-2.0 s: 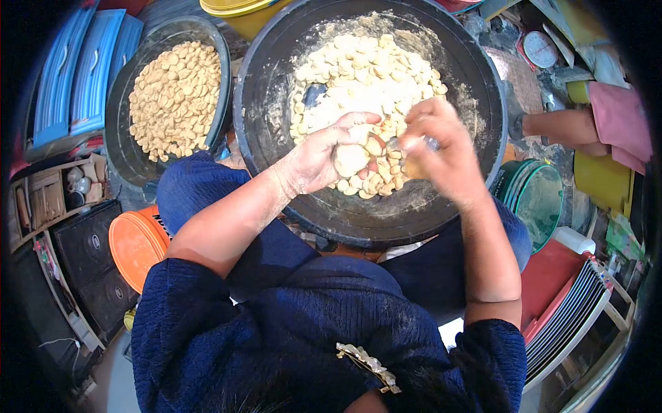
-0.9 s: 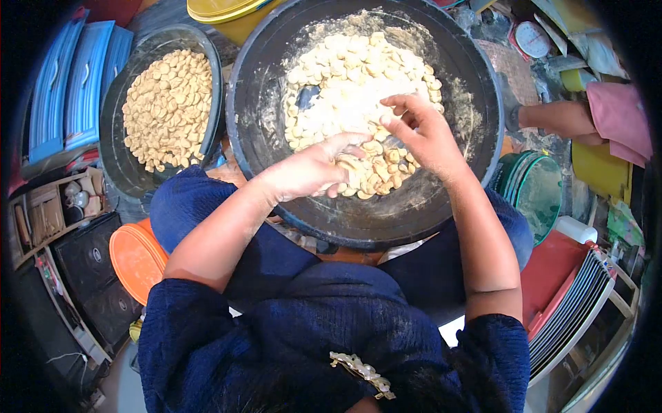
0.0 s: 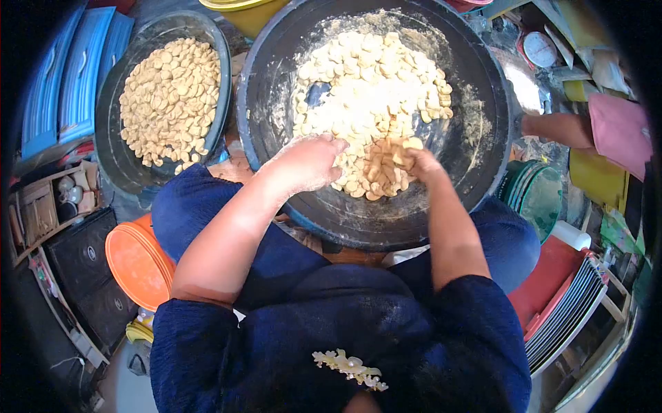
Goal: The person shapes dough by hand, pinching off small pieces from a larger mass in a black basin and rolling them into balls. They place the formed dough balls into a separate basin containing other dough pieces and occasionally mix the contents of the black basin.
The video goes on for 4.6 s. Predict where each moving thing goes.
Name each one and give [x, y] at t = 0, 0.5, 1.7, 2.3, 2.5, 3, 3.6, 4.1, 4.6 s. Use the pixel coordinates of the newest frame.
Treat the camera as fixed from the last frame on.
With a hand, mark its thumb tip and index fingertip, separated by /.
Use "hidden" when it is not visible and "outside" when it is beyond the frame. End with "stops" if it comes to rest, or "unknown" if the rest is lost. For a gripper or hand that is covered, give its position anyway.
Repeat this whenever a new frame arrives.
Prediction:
clump of pale dough: [405, 153] [416, 183] [381, 204] [365, 198] [354, 195] [355, 191] [356, 198] [359, 193] [363, 192]
left hand: [339, 169]/[341, 144] [423, 200]/[419, 158] [397, 213]/[409, 191] [386, 188]/[394, 177] [368, 184]/[376, 179] [371, 162]/[381, 162] [371, 184]/[379, 168] [363, 177]/[379, 169] [372, 177]/[380, 164]
right hand: [404, 147]/[403, 143] [425, 163]/[421, 144] [438, 168]/[441, 154] [426, 158]/[419, 160] [448, 134]/[435, 148] [392, 186]/[392, 158] [385, 188]/[379, 166] [371, 201]/[367, 149] [376, 197]/[370, 150]

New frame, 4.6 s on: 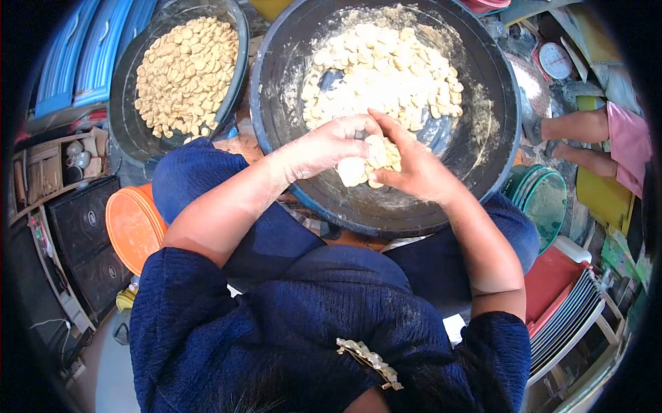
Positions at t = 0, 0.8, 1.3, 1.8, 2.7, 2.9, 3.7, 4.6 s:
clump of pale dough: [362, 163] [380, 153] [412, 125] hidden hidden hidden hidden hidden
large clump of pale dough: hidden hidden hidden hidden [351, 123] [349, 133] [413, 109] [409, 121]
left hand: [373, 148]/[382, 138] [386, 135]/[388, 98] [370, 161]/[379, 128] [342, 130]/[332, 125] [344, 112]/[333, 109] [349, 121]/[346, 122] [422, 91]/[432, 67] [417, 113]/[413, 88]
right hand: [375, 169]/[373, 124] [395, 157]/[389, 123] [423, 108]/[410, 108] [392, 166]/[395, 148] [356, 150]/[366, 134] [360, 138]/[370, 117] [434, 146]/[448, 75] [431, 138]/[440, 107]

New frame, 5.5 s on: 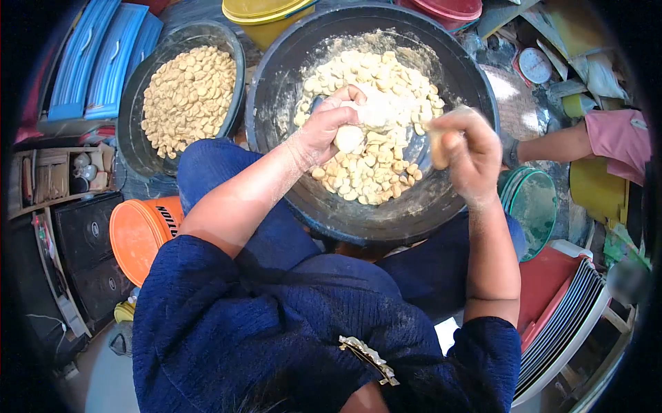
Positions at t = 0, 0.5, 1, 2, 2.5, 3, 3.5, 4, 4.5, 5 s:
large clump of pale dough: [362, 122] [374, 127] [359, 133] [361, 135] [360, 124] [351, 136] [353, 142] [349, 142] [342, 149] [366, 139]
left hand: [363, 112]/[364, 103] [379, 137]/[393, 105] [346, 138]/[382, 113] [376, 125]/[388, 122] [360, 109]/[381, 105] [376, 129]/[383, 114] [360, 109]/[391, 124] [364, 122]/[380, 137] [364, 124]/[384, 135] [364, 113]/[391, 113]
right hand: [433, 137]/[436, 122] [402, 127]/[399, 122] [396, 158]/[402, 116] [386, 139]/[387, 112] [458, 98]/[461, 80] [436, 96]/[441, 75] [403, 142]/[402, 104] [446, 94]/[432, 94] [444, 93]/[437, 92] [385, 134]/[385, 111]

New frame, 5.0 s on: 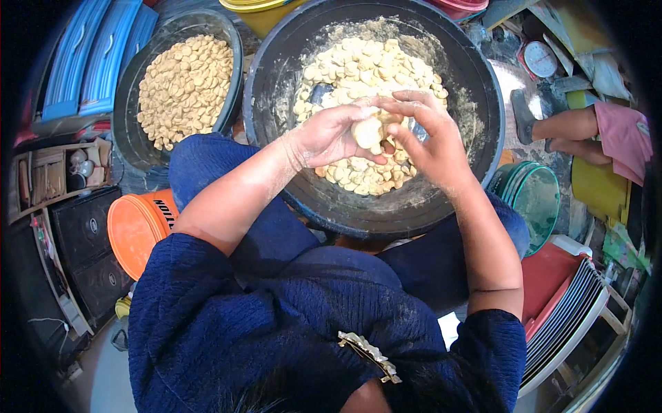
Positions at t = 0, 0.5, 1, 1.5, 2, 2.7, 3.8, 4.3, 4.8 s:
large clump of pale dough: [370, 132] [389, 120] [389, 118] [386, 121] [373, 104] [386, 120] [407, 104] hidden hidden
left hand: [370, 105]/[397, 105] [373, 123]/[383, 108] [383, 128]/[393, 113] [376, 120]/[381, 110] [352, 91]/[356, 82] [381, 127]/[385, 95] [339, 89]/[350, 89] [320, 110]/[330, 94] [303, 121]/[306, 124]
right hand: [391, 128]/[391, 103] [426, 97]/[427, 92] [386, 132]/[387, 100] [369, 140]/[382, 96] [408, 118]/[397, 103] [401, 132]/[389, 100] [426, 89]/[410, 81] [373, 150]/[375, 142] [368, 170]/[375, 161]

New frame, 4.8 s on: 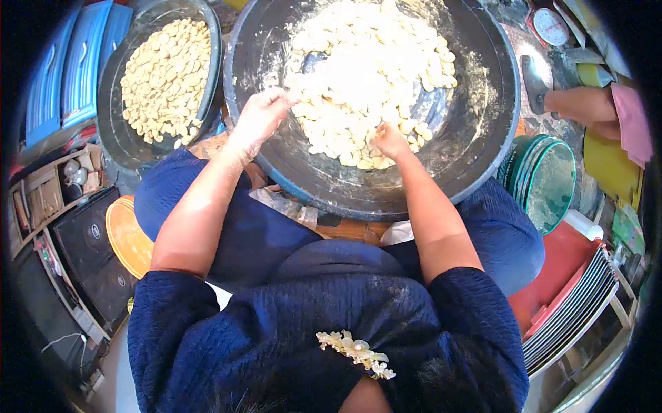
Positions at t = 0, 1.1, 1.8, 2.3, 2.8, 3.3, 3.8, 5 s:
clump of pale dough: hidden hidden [312, 82] [327, 101] [320, 112] [289, 134] [285, 123] [261, 121]
left hand: [290, 98]/[294, 100] [296, 84]/[293, 76] [309, 65]/[320, 65] [337, 99]/[352, 85] [321, 97]/[335, 82] [288, 92]/[316, 118] [270, 88]/[303, 88] [249, 80]/[280, 70]
right hand: [371, 142]/[378, 132] [378, 94]/[391, 74] [429, 101]/[439, 90] [360, 88]/[358, 61] [337, 110]/[347, 67] [337, 76]/[333, 67] [373, 61]/[356, 63] [310, 74]/[320, 48]

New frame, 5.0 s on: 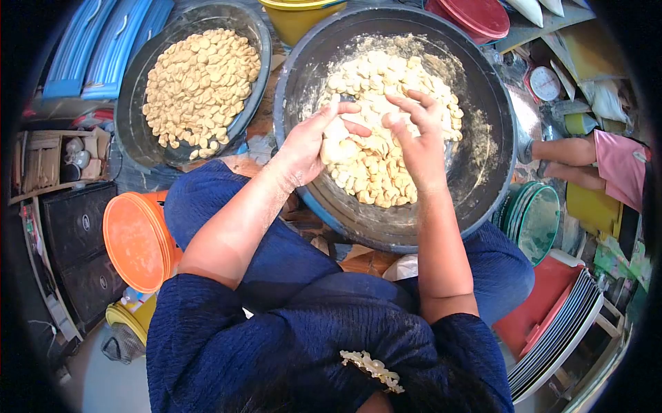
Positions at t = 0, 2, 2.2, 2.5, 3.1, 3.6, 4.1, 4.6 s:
left hand: [342, 106]/[359, 104] [344, 105]/[344, 122] [353, 115]/[358, 129] [374, 155]/[371, 163] [334, 109]/[337, 109] [361, 165]/[360, 169] [348, 137]/[331, 120] [390, 135]/[389, 123]
right hand: [389, 115]/[399, 96] [380, 155]/[352, 160] [372, 128]/[362, 116] [352, 152]/[352, 132] [398, 164]/[391, 174] [397, 151]/[407, 147] [381, 149]/[386, 134] [427, 124]/[429, 126]

